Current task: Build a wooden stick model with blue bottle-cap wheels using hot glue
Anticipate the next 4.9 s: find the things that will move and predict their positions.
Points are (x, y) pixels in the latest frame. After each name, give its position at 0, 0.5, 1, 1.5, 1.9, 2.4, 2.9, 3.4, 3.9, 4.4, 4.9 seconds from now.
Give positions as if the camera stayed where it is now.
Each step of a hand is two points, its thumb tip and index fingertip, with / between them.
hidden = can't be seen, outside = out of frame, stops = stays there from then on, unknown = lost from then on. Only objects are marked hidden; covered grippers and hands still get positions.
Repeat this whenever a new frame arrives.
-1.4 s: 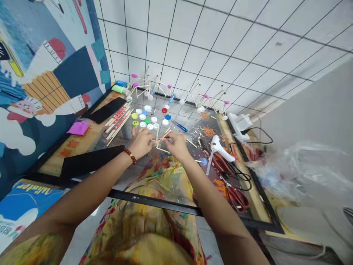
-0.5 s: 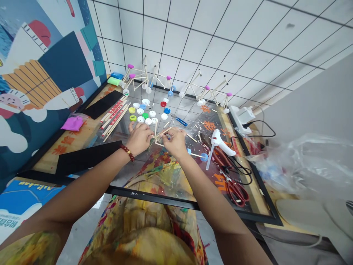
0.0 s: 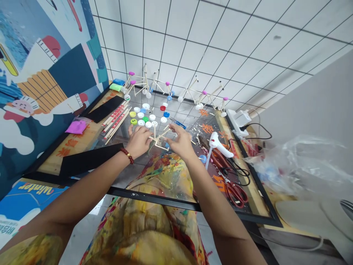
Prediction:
axle with two blue bottle-cap wheels: (199, 158) (199, 158) (199, 158) (199, 158) (199, 158) (177, 167) (173, 172) (173, 173) (170, 167) stops
short wooden stick: (190, 138) (190, 138) (190, 138) (190, 138) (190, 138) (190, 138) (190, 138) (190, 137) (193, 138) (179, 153) (177, 154)
left hand: (150, 139)/(154, 137) (171, 186)/(168, 190) (125, 164)/(123, 168) outside/(218, 228) (172, 252)/(166, 248) (173, 172)/(178, 158) (170, 165)/(177, 159) (168, 167)/(175, 159) (168, 162)/(173, 153) (170, 156)/(169, 156) (167, 156)/(166, 157)
right hand: (165, 138)/(167, 124) (166, 181)/(167, 147) outside outside (227, 182)/(218, 179) (182, 169)/(181, 171) (197, 140)/(195, 142) (189, 142)/(193, 141) (195, 145)/(194, 150) (183, 157)/(180, 150) (185, 155)/(182, 154)

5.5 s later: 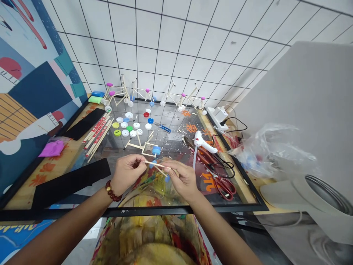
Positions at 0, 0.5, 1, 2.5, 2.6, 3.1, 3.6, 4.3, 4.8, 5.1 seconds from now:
wooden stick frame with one blue cap: (143, 148) (143, 148) (143, 148) (143, 148) (143, 148) (143, 148) (143, 148) (143, 148) (144, 148) (147, 140)
short wooden stick: (157, 164) (156, 164) (157, 164) (169, 121) (171, 123) (176, 124) stops
left hand: (145, 162)/(146, 165) (144, 162)/(146, 164) (146, 164)/(149, 163) (159, 135)/(157, 136) (161, 140)/(160, 142) (118, 122)/(117, 123) (117, 176)/(114, 187) (126, 147)/(131, 140) (132, 145)/(134, 144) (136, 138)/(137, 139)
right hand: (166, 170)/(160, 166) (164, 172)/(158, 169) (167, 169)/(161, 168) (171, 110)/(182, 126) (168, 110)/(183, 125) (180, 127)/(176, 129) (167, 149)/(163, 144) (158, 159)/(156, 143) (158, 156)/(155, 145) (162, 145)/(157, 137)

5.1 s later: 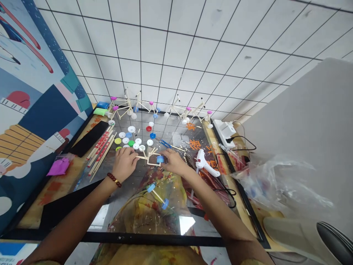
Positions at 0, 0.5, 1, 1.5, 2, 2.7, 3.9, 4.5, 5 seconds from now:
wooden stick frame with one blue cap: (148, 158) (150, 146) stops
axle with two blue bottle-cap wheels: (158, 197) (158, 197) (158, 197) (158, 197) (158, 183) (161, 162) (162, 168) (161, 169) (161, 163)
white bottle cap: (142, 148) (144, 142) stops
white bottle cap: (136, 146) (139, 139) stops
left hand: (138, 157)/(138, 157) (140, 146)/(140, 145) (135, 145)/(135, 143) (143, 194)/(154, 177) (152, 184)/(155, 176) (158, 165)/(157, 156) (161, 168)/(161, 173) (161, 168)/(158, 175) (155, 167)/(156, 158)
right hand: (163, 164)/(159, 154) (164, 149)/(160, 140) (172, 152)/(169, 142) (167, 216)/(170, 192) (166, 193)/(164, 185) (166, 167)/(164, 156) (166, 173)/(165, 163) (164, 172)/(163, 165) (167, 169)/(168, 161)

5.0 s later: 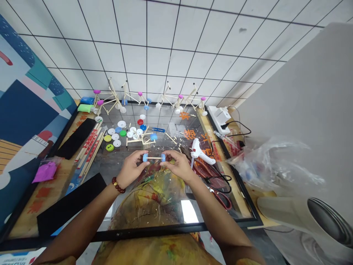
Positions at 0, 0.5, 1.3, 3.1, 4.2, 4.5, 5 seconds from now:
right hand: (161, 163)/(161, 155) (159, 167)/(160, 150) (153, 157)/(151, 156) (170, 161)/(167, 158) (162, 161)/(162, 153) (167, 161)/(164, 161) (163, 171)/(162, 171)

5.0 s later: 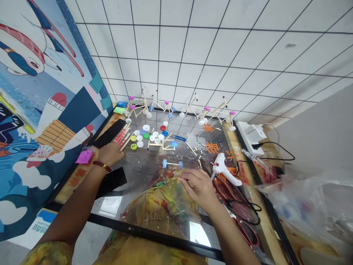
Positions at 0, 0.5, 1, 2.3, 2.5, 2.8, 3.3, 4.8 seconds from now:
long wooden chopstick: hidden (128, 143) (149, 175) (163, 182) stops
white hot glue gun: (223, 169) (223, 169) (223, 169) (223, 169) (223, 169) (228, 166) (229, 166) (221, 140)
left hand: (121, 152)/(119, 154) (125, 153)/(124, 152) (143, 158)/(132, 139) (169, 168)/(171, 166) (171, 170)/(173, 167) stops
right hand: (181, 178)/(179, 179) (180, 180)/(178, 180) (171, 188)/(168, 184) (228, 196)/(226, 198) (206, 192)/(211, 186) (237, 199)/(233, 186) (251, 182)/(242, 172) (218, 191)/(223, 188)

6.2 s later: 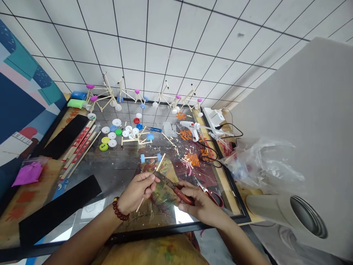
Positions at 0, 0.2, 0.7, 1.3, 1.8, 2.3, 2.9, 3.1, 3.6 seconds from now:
long wooden chopstick: (151, 183) (151, 183) (153, 180) (154, 179) (153, 181) (154, 180) (158, 179) (141, 174) (147, 165)
cut piece of wooden stick: hidden hidden hidden hidden hidden hidden hidden (170, 159) (149, 156)
red-handled cutting pliers: (176, 189) (177, 190) (177, 191) (176, 191) (176, 188) (176, 188) (181, 183) (185, 193) (184, 195)
left hand: (158, 176)/(159, 183) (159, 176)/(159, 184) (159, 176)/(159, 184) (159, 175)/(159, 184) (161, 176)/(160, 185) (161, 177)/(159, 186) (159, 184)/(157, 193) (148, 177)/(148, 183) (154, 164)/(154, 166)
right hand: (177, 207)/(181, 207) (178, 207)/(181, 207) (177, 208)/(182, 209) (176, 204)/(187, 207) (179, 200)/(174, 184) (184, 193)/(174, 181) (185, 189)/(178, 175) (184, 198)/(176, 187) (186, 200)/(177, 181)

